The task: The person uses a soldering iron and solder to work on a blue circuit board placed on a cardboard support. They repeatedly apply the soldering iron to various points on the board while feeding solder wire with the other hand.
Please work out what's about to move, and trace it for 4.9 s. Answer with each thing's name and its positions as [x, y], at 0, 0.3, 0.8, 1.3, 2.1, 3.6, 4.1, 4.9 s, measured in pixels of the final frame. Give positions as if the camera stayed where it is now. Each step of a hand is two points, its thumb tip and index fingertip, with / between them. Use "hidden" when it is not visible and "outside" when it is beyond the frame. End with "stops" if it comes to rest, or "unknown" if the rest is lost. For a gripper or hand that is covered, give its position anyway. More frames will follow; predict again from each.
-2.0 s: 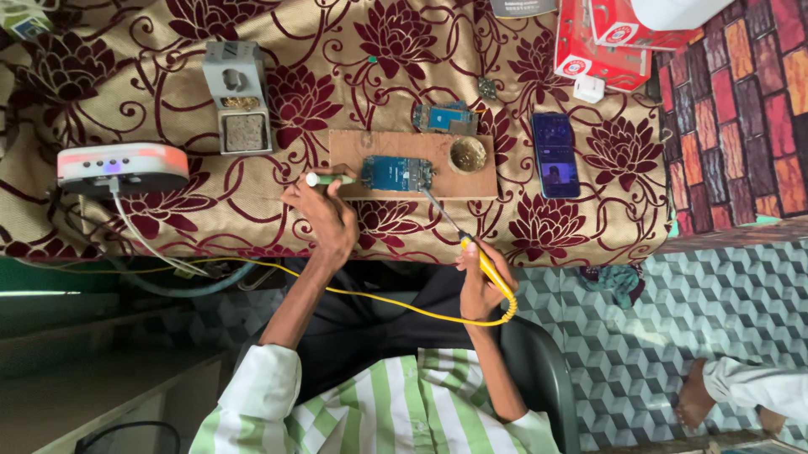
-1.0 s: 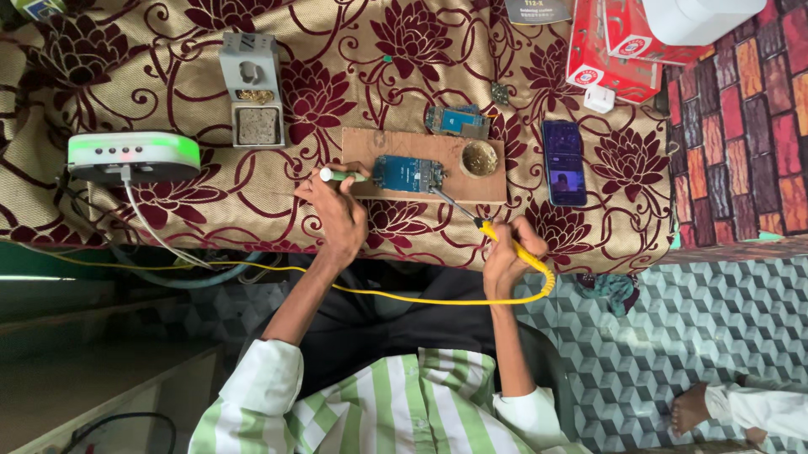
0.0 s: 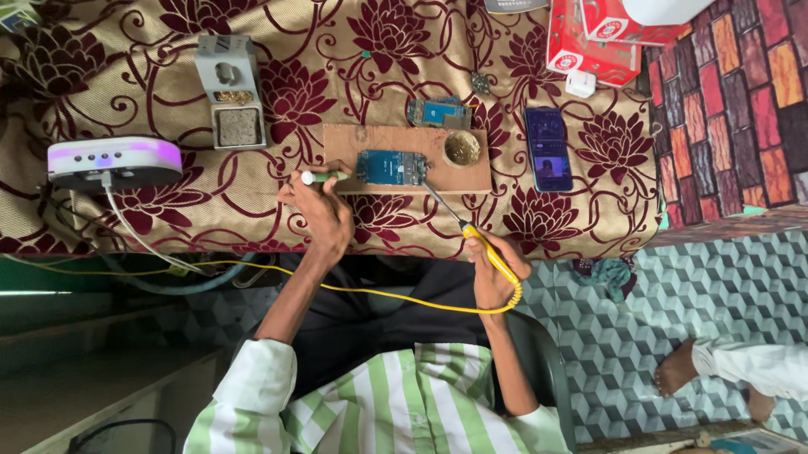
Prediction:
yellow soldering iron: [473, 236] [468, 232] [472, 217] [447, 187] [490, 223] [500, 243] [501, 244] [454, 195]
green screwdriver with white cap: [321, 177] [322, 178] [320, 177] [335, 181] [356, 199] [318, 198] [333, 114] [343, 169]
blue circuit board: [391, 168] [391, 168] [391, 168] [360, 160] [361, 158] [374, 155] [381, 152] [395, 170]
left hand: [326, 180]/[325, 172] [326, 187]/[327, 173] [324, 183]/[327, 174] [340, 181]/[339, 176] [362, 203]/[355, 197] [320, 195]/[314, 193] [338, 126]/[331, 119] [338, 178]/[339, 169]
right hand: [473, 237]/[478, 228] [465, 231]/[475, 230] [472, 200]/[486, 220] [450, 182]/[452, 199] [519, 235]/[499, 229] [530, 266]/[504, 246] [526, 261]/[506, 248] [460, 202]/[460, 190]

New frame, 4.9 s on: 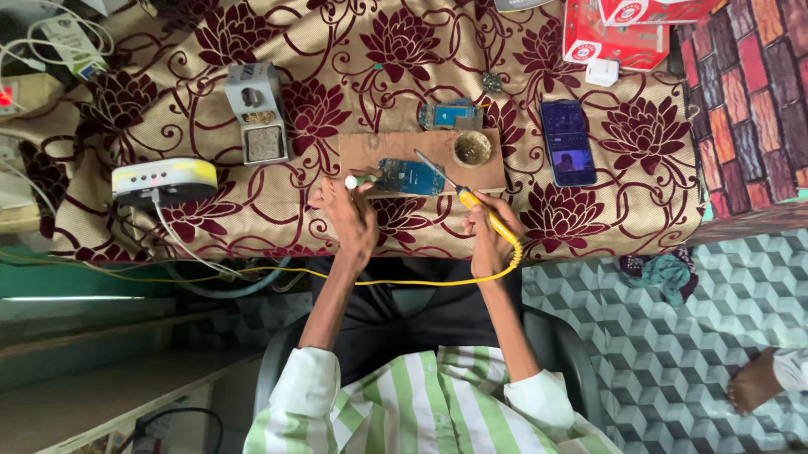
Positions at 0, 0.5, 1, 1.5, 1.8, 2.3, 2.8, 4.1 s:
yellow soldering iron: [470, 199] [481, 198] [482, 195] [475, 189] [462, 160] [451, 163] [453, 198] [471, 226]
right hand: [476, 206]/[476, 195] [498, 199]/[488, 195] [503, 183]/[494, 197] [488, 178]/[486, 192] [471, 146]/[480, 166] [441, 150]/[456, 168] [444, 196]/[449, 196] [472, 224]/[472, 216]

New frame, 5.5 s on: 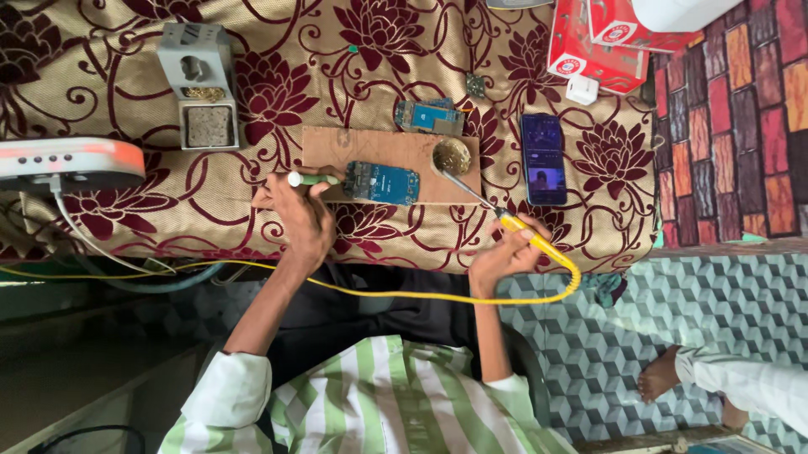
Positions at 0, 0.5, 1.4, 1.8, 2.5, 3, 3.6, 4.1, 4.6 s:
yellow soldering iron: [509, 222] [490, 203] [456, 208] [452, 209] [434, 198] [434, 178] stops
left hand: [309, 185]/[314, 174] [306, 181]/[309, 174] [308, 187]/[303, 171] [310, 188]/[312, 177] [308, 178]/[312, 177] [315, 183]/[312, 176] [314, 180]/[310, 178] [316, 174]/[302, 161] [310, 178]/[303, 167]
right hand: [533, 233]/[526, 220] [501, 203]/[498, 197] [478, 206]/[465, 205] [471, 205]/[461, 208] [439, 179]/[442, 206] [437, 161]/[444, 182] [423, 164]/[429, 177] [429, 163]/[429, 176] [431, 156]/[438, 180]

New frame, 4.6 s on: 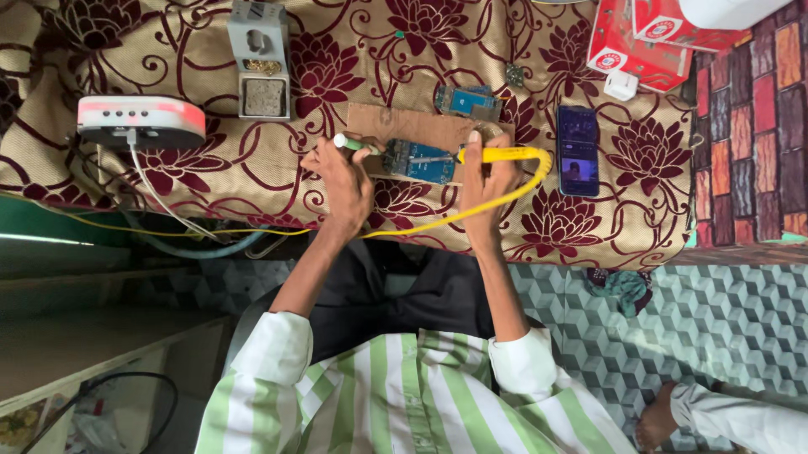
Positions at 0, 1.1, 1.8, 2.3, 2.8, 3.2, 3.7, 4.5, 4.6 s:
yellow soldering iron: [472, 155] [489, 177] [528, 193] [537, 195] [484, 196] [478, 197] [482, 183] [471, 170] [466, 174]
right hand: [475, 135]/[479, 160] [508, 179]/[496, 176] [532, 200]/[537, 192] [549, 203]/[543, 199] [504, 191]/[483, 198] [496, 192]/[484, 201] [497, 174]/[494, 194] [477, 153]/[490, 175] [473, 158]/[487, 181]

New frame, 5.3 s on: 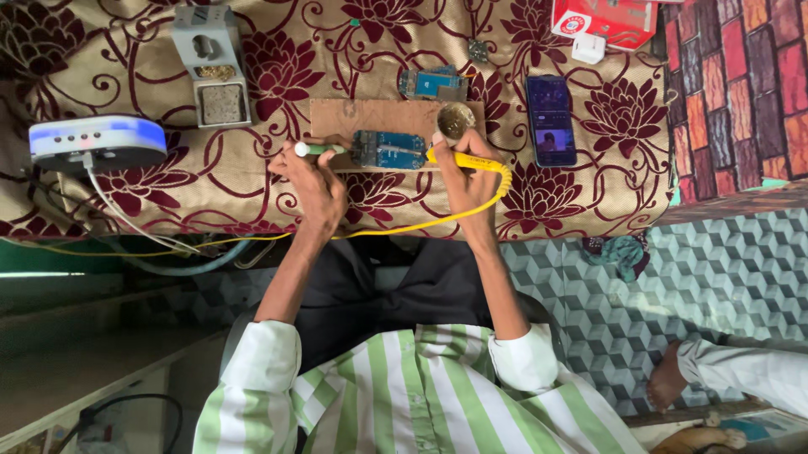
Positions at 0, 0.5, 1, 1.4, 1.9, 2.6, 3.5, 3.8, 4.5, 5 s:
yellow soldering iron: [442, 158] [434, 172] [442, 176] [449, 176] [454, 182] [455, 180] [453, 167] [456, 154] [499, 177] [493, 175]
green screwdriver with white cap: [316, 149] [310, 151] [316, 159] [319, 161] [320, 162] [317, 168] [320, 167] [325, 163] stops
left hand: [321, 153]/[307, 139] [319, 155]/[295, 132] [322, 163]/[321, 150] [323, 171]/[321, 151] [326, 171]/[324, 156] [321, 168]/[319, 157] [327, 168]/[326, 159] [327, 171]/[328, 156] stops
right hand: [439, 140]/[455, 163] [424, 176]/[438, 173] [454, 191]/[445, 163] [457, 173]/[455, 174] [471, 175]/[460, 182] [469, 176]/[462, 182] [463, 160]/[468, 176] [465, 139]/[473, 163] [510, 181]/[506, 192] [500, 174]/[498, 185]

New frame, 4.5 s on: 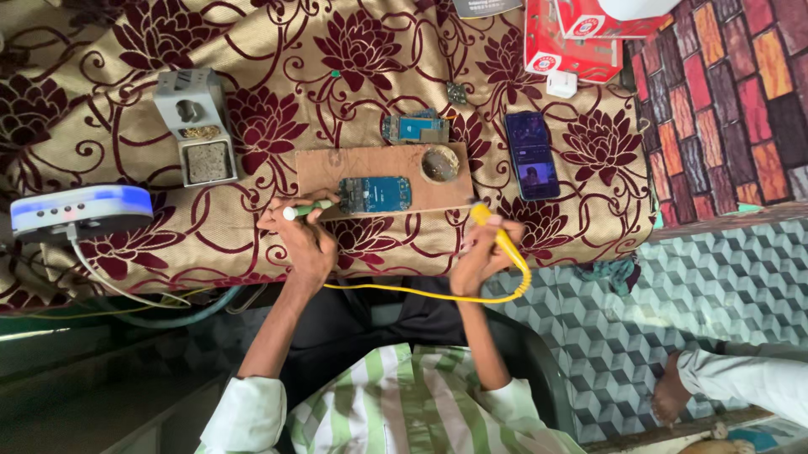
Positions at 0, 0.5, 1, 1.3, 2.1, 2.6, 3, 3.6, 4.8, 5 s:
yellow soldering iron: [482, 216] [476, 213] [501, 216] [446, 218] [436, 208] [413, 171] [412, 186] [428, 216] [459, 221] [463, 224]
right hand: [493, 220]/[490, 231] [483, 213]/[482, 222] [520, 218]/[505, 228] [463, 211]/[457, 220] [451, 199]/[445, 208] [411, 149]/[423, 173] [402, 176]/[424, 194] [434, 206]/[439, 227] [460, 225]/[468, 214] [466, 236]/[473, 220]

